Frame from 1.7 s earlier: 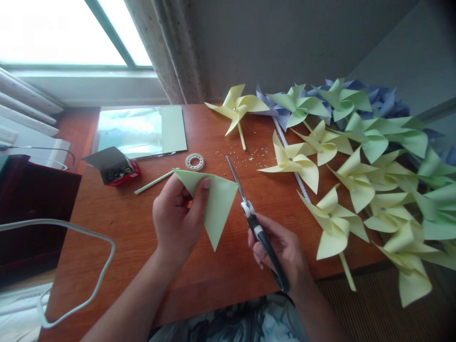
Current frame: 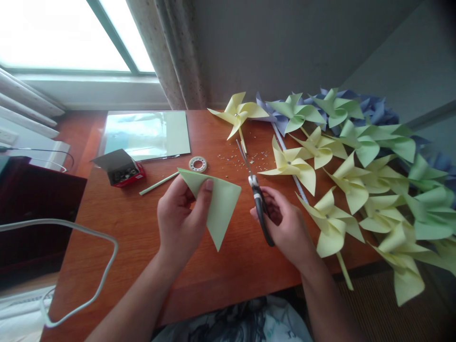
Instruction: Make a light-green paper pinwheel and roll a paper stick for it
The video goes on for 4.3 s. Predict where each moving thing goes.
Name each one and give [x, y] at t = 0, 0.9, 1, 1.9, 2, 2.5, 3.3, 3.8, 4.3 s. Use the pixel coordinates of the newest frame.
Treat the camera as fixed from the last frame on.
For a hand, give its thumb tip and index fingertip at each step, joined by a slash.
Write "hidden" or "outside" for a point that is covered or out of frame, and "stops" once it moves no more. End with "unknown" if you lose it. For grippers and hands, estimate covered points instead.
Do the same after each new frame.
light-green square paper: [219, 200] [222, 211] [226, 220] [250, 244] [250, 244] [252, 247] [251, 257] [253, 259] [242, 255]
left hand: [212, 183]/[206, 197] [220, 200]/[209, 209] [224, 210]/[215, 213] [234, 272]/[229, 238] [233, 273]/[230, 240] [238, 278]/[240, 247] [233, 281]/[236, 245] [232, 282]/[236, 244] [229, 278]/[231, 242]
right hand: [251, 211]/[257, 190] [240, 235]/[252, 201] [225, 247]/[243, 208] [277, 248]/[254, 231] [279, 249]/[256, 231] [280, 250]/[254, 233] [274, 272]/[252, 240] [280, 284]/[253, 241] [280, 271]/[255, 233]

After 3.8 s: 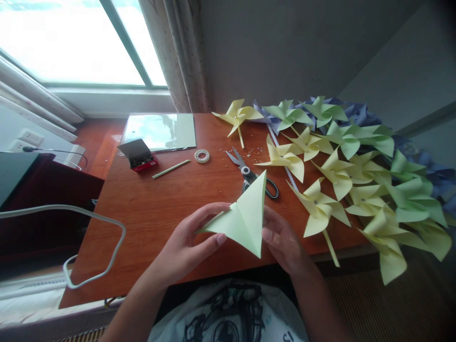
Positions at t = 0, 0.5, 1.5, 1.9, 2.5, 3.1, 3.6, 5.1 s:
light-green square paper: [244, 219] [236, 218] [232, 213] [226, 215] [223, 216] [223, 219] [222, 217] [228, 226]
left hand: [226, 234]/[231, 210] [225, 236]/[227, 210] [221, 223]/[225, 208] [194, 206]/[208, 202] [205, 211]/[207, 206] [203, 208]/[210, 206] [202, 207]/[207, 200] [199, 229]/[203, 209]
right hand: [263, 229]/[245, 208] [264, 223]/[247, 204] [253, 230]/[247, 206] [256, 221]/[251, 203] [254, 223]/[249, 209] [253, 223]/[247, 210] [250, 222]/[246, 211] [259, 209]/[263, 190]

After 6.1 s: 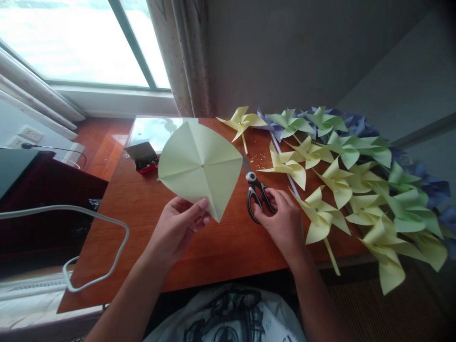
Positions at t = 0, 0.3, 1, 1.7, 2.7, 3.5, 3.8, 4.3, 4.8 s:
light-green square paper: [202, 167] [207, 137] [207, 147] [206, 146] [213, 155] stops
black-and-white scissors: [252, 179] [266, 178] [276, 200] [245, 211] [241, 209] stops
left hand: [211, 201]/[207, 203] [224, 176]/[217, 179] [218, 169]/[216, 172] [226, 177]/[223, 182] [234, 182]/[230, 184] [236, 186]/[234, 183] [236, 185]/[233, 182] stops
right hand: [257, 204]/[262, 191] [279, 221]/[263, 206] [266, 261]/[251, 233] [252, 238]/[249, 241] [249, 236]/[247, 239] [251, 235]/[248, 238] [251, 235]/[248, 238] [249, 235]/[248, 239] [246, 234]/[247, 239]

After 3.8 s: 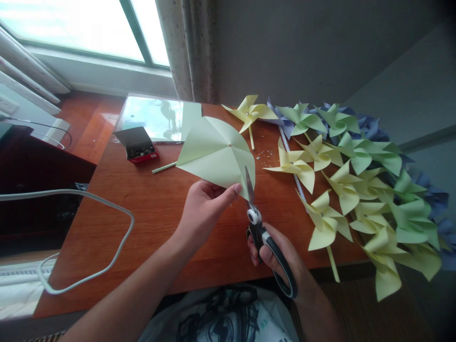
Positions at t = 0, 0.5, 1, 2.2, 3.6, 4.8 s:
light-green square paper: [222, 153] [221, 151] [221, 151] [233, 160] [234, 162] [232, 156]
left hand: [246, 188]/[242, 185] [244, 186]/[241, 183] [244, 186]/[239, 184] [236, 179]/[232, 180] [242, 186]/[240, 184] [239, 183]/[235, 182]

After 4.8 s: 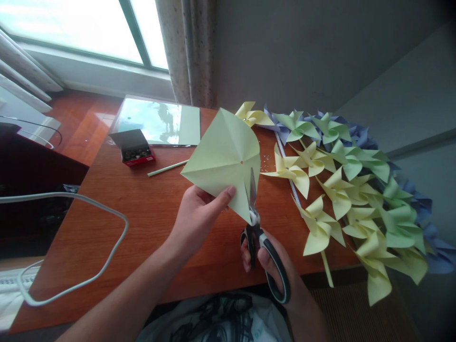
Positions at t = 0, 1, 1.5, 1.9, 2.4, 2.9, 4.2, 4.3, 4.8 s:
light-green square paper: [229, 161] [244, 201] [248, 183] [241, 169] [223, 158] [231, 162] stops
black-and-white scissors: [254, 219] [318, 194] [301, 198] [286, 202] [256, 228] [252, 223] stops
left hand: [236, 188]/[232, 187] [228, 189]/[233, 190] [264, 220]/[262, 203] [241, 193]/[237, 198] [227, 185]/[222, 186] [234, 190]/[230, 194] stops
right hand: [256, 250]/[246, 250] [282, 213]/[286, 206] unknown

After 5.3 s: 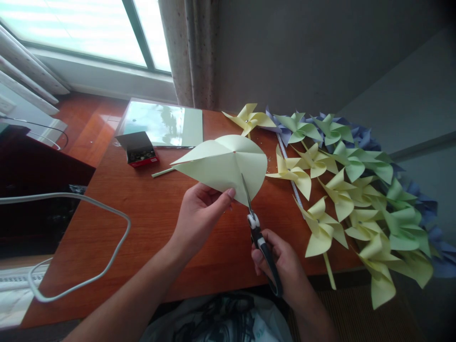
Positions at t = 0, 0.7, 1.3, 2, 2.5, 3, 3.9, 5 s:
light-green square paper: [230, 164] [226, 171] [230, 176] [236, 178] [236, 177] [237, 176] [236, 175] [226, 177]
black-and-white scissors: [253, 221] [247, 227] [252, 225] [253, 221] [253, 221] [252, 221] [253, 221] [295, 210]
left hand: [239, 191]/[234, 195] [231, 186]/[231, 183] [240, 190]/[238, 185] [247, 197]/[247, 192] [249, 198]/[246, 192] [250, 197]/[245, 192] [249, 197]/[245, 190] [225, 187]/[227, 176]
right hand: [247, 251]/[255, 254] [240, 261]/[251, 258] [254, 257]/[251, 255] [253, 253]/[250, 251] [252, 251]/[248, 250] [250, 250]/[248, 251] [249, 251]/[251, 252] [279, 244]/[272, 233]

